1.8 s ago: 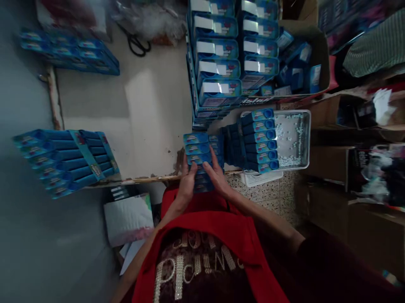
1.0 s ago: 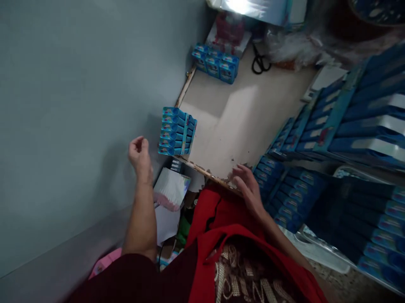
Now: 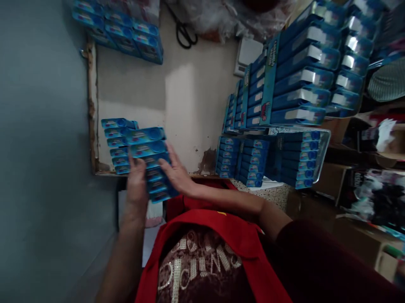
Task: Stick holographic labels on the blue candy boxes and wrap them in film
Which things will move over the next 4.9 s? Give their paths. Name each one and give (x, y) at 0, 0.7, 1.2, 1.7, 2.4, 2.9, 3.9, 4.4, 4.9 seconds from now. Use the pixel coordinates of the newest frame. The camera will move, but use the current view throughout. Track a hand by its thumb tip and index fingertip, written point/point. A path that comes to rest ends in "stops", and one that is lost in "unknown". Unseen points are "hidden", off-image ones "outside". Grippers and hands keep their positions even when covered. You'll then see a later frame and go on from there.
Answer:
bundle of blue candy boxes: (152, 164) (237, 160) stops
bundle of blue candy boxes: (118, 145) (118, 145) (118, 145) (138, 150) (224, 203) (256, 218) (245, 222) (370, 210) (341, 170)
left hand: (146, 158)/(141, 152) (191, 154)/(176, 145) (96, 139)/(106, 146) (122, 143)/(141, 139) (215, 193)/(215, 176) unknown
right hand: (154, 160)/(163, 141) (238, 173)/(243, 158) (186, 161)/(184, 155) unknown

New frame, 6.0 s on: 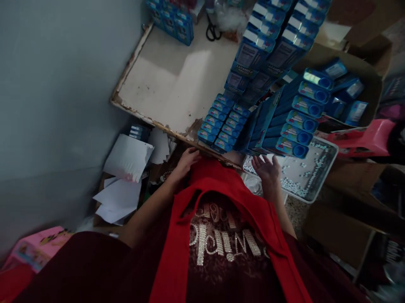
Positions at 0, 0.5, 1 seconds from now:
bundle of blue candy boxes: (215, 119) (214, 119) (203, 111)
left hand: (201, 150)/(197, 149) (199, 133)/(207, 134) (185, 125)/(181, 121)
right hand: (274, 157)/(264, 155) (249, 160)/(243, 163) (208, 152)/(207, 149)

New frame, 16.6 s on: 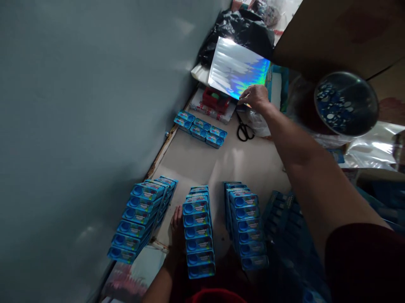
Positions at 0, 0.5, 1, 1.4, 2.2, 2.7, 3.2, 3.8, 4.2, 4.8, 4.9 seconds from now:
holographic film sleeve: (239, 69) (241, 49) (171, 237) (168, 297) outside outside outside outside outside outside outside
right hand: (234, 99)/(245, 97) (253, 77)/(252, 76) outside/(166, 300) outside outside/(192, 289) outside/(218, 302) outside/(233, 298) outside/(251, 292) outside outside outside

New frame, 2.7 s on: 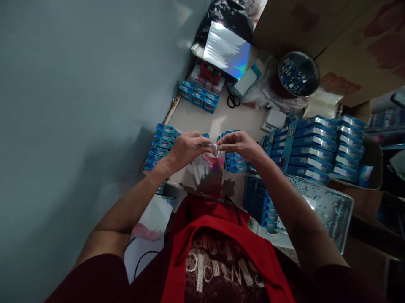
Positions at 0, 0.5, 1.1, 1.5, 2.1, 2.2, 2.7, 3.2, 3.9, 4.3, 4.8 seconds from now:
holographic film sleeve: (208, 168) (213, 171) (217, 174) (219, 176) (214, 171) (214, 171) (219, 173) stops
left hand: (211, 148)/(210, 143) (216, 150)/(212, 153) (223, 158)/(223, 154) (225, 163)/(222, 163) (225, 164)/(224, 161) (226, 165)/(223, 162) (225, 160)/(224, 161) (219, 162)/(217, 162) (212, 162)/(209, 160) (210, 161)/(207, 162) (210, 161)/(207, 157)
right hand: (214, 150)/(217, 148) (222, 151)/(224, 150) (233, 155)/(233, 155) (234, 163)/(234, 161) (232, 163)/(233, 167) (234, 163)/(235, 167) (233, 158)/(230, 162) (230, 156)/(226, 160) (223, 159)/(222, 163) (222, 158)/(220, 162) (218, 159)/(216, 163)

